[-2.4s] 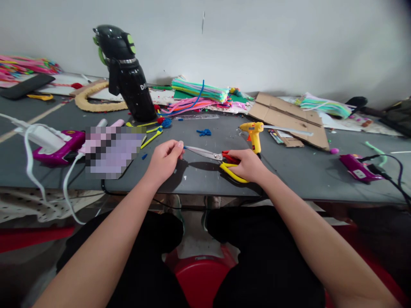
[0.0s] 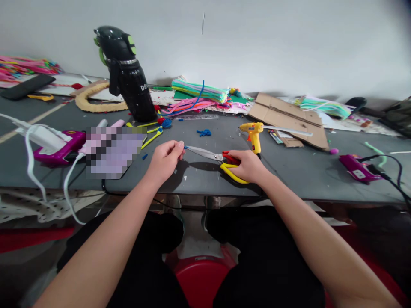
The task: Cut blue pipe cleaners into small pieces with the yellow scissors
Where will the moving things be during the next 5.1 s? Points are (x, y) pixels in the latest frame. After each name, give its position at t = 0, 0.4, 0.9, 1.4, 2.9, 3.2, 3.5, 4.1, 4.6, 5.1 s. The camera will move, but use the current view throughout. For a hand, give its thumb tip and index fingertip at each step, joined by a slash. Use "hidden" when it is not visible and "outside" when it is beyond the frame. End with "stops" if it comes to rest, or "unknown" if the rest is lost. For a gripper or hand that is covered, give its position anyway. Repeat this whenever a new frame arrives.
short blue pipe cleaner piece: (186, 147) (186, 148) (186, 147) (186, 147) (185, 148) (186, 149) (185, 149) (186, 149) (144, 153) (145, 153)
left hand: (183, 144)/(182, 155) (184, 144)/(183, 157) (183, 144)/(181, 156) (184, 145)/(182, 156) (183, 144)/(177, 160) (184, 145)/(178, 160) (183, 145)/(178, 160) (183, 145)/(177, 160) (143, 150)/(140, 158) (143, 153)/(142, 156)

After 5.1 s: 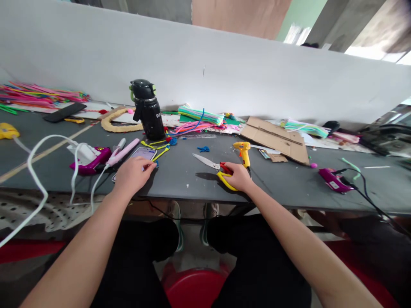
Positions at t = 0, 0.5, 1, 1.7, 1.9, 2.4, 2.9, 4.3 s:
yellow-handled scissors: (218, 167) (217, 167) (216, 166) (220, 162) (218, 161) (215, 157) stops
short blue pipe cleaner piece: hidden hidden (184, 137) (187, 147) (188, 150) (190, 152) (188, 143) (192, 144)
left hand: (154, 165)/(152, 168) (149, 150)/(142, 160) (181, 139)/(181, 138) (183, 140)/(184, 140) (187, 151)/(187, 151) (190, 151)/(188, 154) (189, 142)/(186, 144) (192, 143)/(188, 145)
right hand: (222, 176)/(226, 174) (221, 176)/(225, 174) (220, 175)/(225, 175) (220, 168)/(226, 171) (217, 170)/(229, 170) (214, 166)/(227, 165) (213, 164)/(222, 164) (214, 162)/(224, 165)

